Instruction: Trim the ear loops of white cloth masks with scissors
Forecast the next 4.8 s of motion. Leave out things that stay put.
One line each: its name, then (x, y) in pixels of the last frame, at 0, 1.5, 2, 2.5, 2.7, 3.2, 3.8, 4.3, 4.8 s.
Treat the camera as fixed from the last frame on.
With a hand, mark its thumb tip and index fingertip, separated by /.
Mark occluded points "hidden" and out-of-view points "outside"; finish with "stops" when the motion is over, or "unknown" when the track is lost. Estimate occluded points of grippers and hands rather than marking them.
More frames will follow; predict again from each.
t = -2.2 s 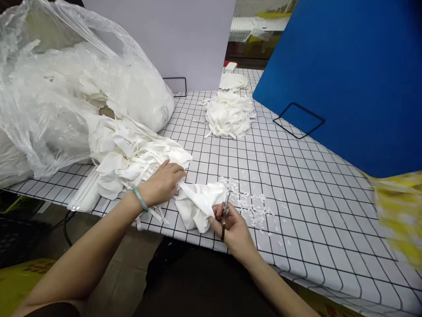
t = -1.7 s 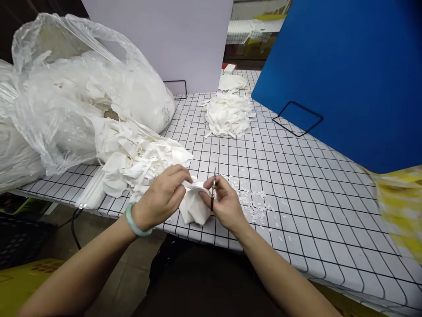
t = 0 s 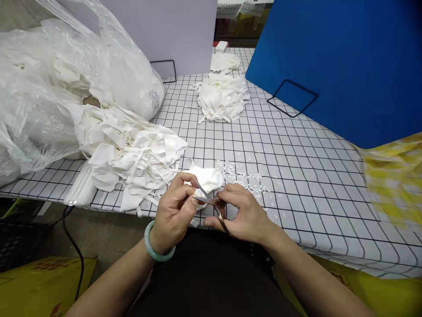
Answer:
metal scissors: (215, 202) (283, 207) (245, 199) (222, 168) (215, 175) (219, 195) (219, 203) (226, 202) (266, 212)
white cloth mask: (204, 181) (194, 184) (198, 194) (201, 194) (201, 203) (206, 195) (210, 191) (208, 192) (209, 203)
left hand: (198, 194)/(204, 206) (256, 215)/(251, 226) (195, 158)/(197, 161) (189, 188)/(192, 199) (198, 187)/(208, 196) (195, 184)/(206, 197) (202, 192)/(210, 207) (216, 193)/(223, 208) (213, 191)/(214, 201)
right hand: (201, 219)/(225, 217) (263, 211)/(257, 203) (221, 200)/(232, 198) (202, 174)/(209, 169) (189, 186)/(201, 180) (204, 211)/(218, 204) (204, 217)/(225, 216) (212, 217)/(237, 219) (238, 215)/(245, 195)

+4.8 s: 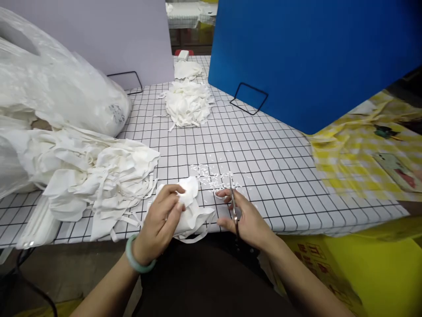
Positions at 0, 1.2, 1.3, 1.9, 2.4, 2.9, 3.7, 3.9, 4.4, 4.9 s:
metal scissors: (235, 210) (138, 141) (143, 144) (188, 183) (175, 193) (186, 176) (186, 204) (195, 205) stops
white cloth mask: (190, 210) (187, 98) stops
white cloth mask: hidden (131, 159) (126, 160) (163, 199) (152, 195) (155, 190) (161, 194) (167, 198) (170, 193) (169, 188)
left hand: (180, 202)/(183, 212) (155, 178)/(162, 175) (137, 169)/(143, 159) (148, 177)/(152, 177) (137, 206)/(137, 218) (164, 211)/(177, 217) (162, 198)/(175, 207) (164, 200)/(177, 210) (171, 205)/(179, 218) (176, 205)/(187, 214)
right hand: (211, 219)/(217, 197) (136, 147)/(138, 142) (138, 149)/(142, 146) (168, 197)/(181, 184) (164, 204)/(164, 188) (164, 187)/(176, 182) (165, 220)/(174, 209) (182, 225)/(191, 209) (182, 227)/(204, 222) (182, 225)/(208, 221)

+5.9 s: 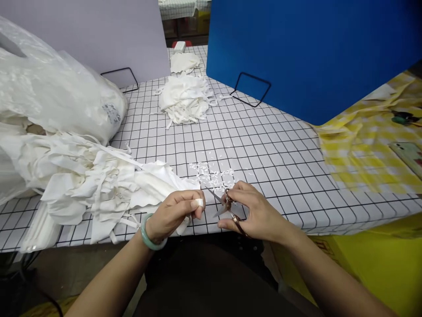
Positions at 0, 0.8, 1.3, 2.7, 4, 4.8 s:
metal scissors: (226, 203) (203, 191) (210, 178) (197, 209) (209, 187) (173, 179)
white cloth mask: (173, 188) (166, 192) (177, 201) (159, 197) (168, 209) (164, 218)
left hand: (201, 200)/(198, 221) (184, 199)/(198, 202) (192, 197)/(194, 203) (180, 212)/(179, 220) (145, 184)/(158, 178) (145, 182)/(144, 194)
right hand: (215, 227)/(225, 211) (184, 199)/(193, 191) (191, 193)/(197, 195) (188, 228)/(211, 218) (189, 198)/(192, 194) (159, 183)/(156, 176)

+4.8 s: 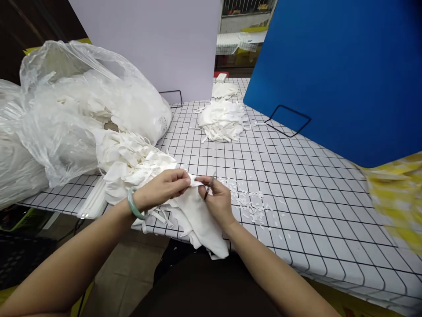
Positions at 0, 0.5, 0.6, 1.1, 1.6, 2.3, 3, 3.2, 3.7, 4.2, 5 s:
metal scissors: (211, 185) (221, 194) (220, 199) (227, 221) (227, 222) (247, 225) (205, 230) (238, 207) (300, 13) (228, 183) (224, 207)
white cloth mask: (201, 216) (206, 226) (206, 226) (207, 213) (205, 206) (207, 202) (194, 213) (189, 211) (231, 64) (219, 116) (219, 116)
left hand: (195, 180)/(189, 190) (207, 194)/(213, 205) (204, 191)/(212, 205) (212, 208)/(215, 225) (217, 213)/(221, 229) (247, 216)/(246, 231) (161, 232)/(178, 237) (168, 233)/(180, 221) (233, 36)/(239, 23) (195, 195)/(200, 195) (201, 181)/(196, 191)
right hand: (199, 185)/(196, 178) (199, 201)/(200, 203) (200, 208)/(201, 208) (214, 237)/(230, 236) (214, 237)/(236, 239) (235, 230)/(263, 246) (183, 247)/(197, 213) (203, 219)/(211, 221) (258, 45)/(272, 43) (210, 190)/(218, 183) (208, 206)/(215, 203)

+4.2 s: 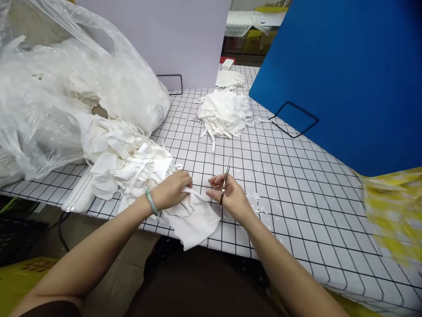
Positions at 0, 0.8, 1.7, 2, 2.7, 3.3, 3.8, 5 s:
metal scissors: (224, 187) (219, 211) (221, 189) (233, 193) (228, 194) (206, 208) (215, 218) (234, 223)
white cloth mask: (193, 218) (191, 236) (193, 226) (190, 223) (193, 227) (183, 238) (198, 236) (206, 209)
left hand: (189, 195)/(194, 196) (195, 187)/(190, 197) (194, 210)/(205, 225) (199, 216)/(208, 219) (201, 216)/(207, 220) (192, 194)/(201, 207) (201, 209)/(206, 220) (229, 217)/(232, 225)
right hand: (205, 193)/(214, 184) (202, 210)/(209, 206) (199, 191)/(205, 188) (206, 187)/(216, 189) (208, 192)/(214, 191) (187, 210)/(193, 210) (199, 236)/(215, 232) (219, 233)/(245, 245)

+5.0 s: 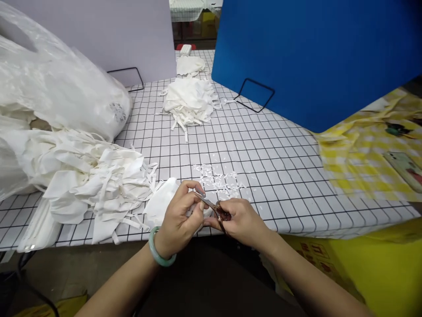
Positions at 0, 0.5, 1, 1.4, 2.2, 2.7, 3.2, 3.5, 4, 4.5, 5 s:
metal scissors: (214, 207) (238, 204) (313, 247) (209, 208) (187, 200) (185, 187) (188, 176) (180, 176) (181, 169) (183, 176) (191, 204)
white cloth mask: (168, 203) (173, 206) (207, 253) (181, 220) (166, 231) (178, 228) (173, 220) (176, 216) (175, 218) (170, 223) (167, 231)
left hand: (204, 202)/(208, 210) (210, 213)/(222, 221) (163, 197)/(165, 199) (158, 217)/(158, 211) (147, 187)/(147, 196) (174, 210)/(171, 192) (165, 197)/(170, 189) (167, 197)/(165, 198) (168, 198)/(168, 209) (154, 198)/(167, 209) (158, 198)/(172, 209)
right hand: (201, 221)/(227, 225) (213, 218)/(218, 208) (297, 295)/(287, 282) (189, 228)/(196, 220) (169, 207)/(175, 195) (175, 194)/(173, 189) (171, 195)/(179, 194) (162, 190)/(175, 191) (161, 189)/(177, 189) (162, 197)/(174, 197) (173, 227)/(189, 217)

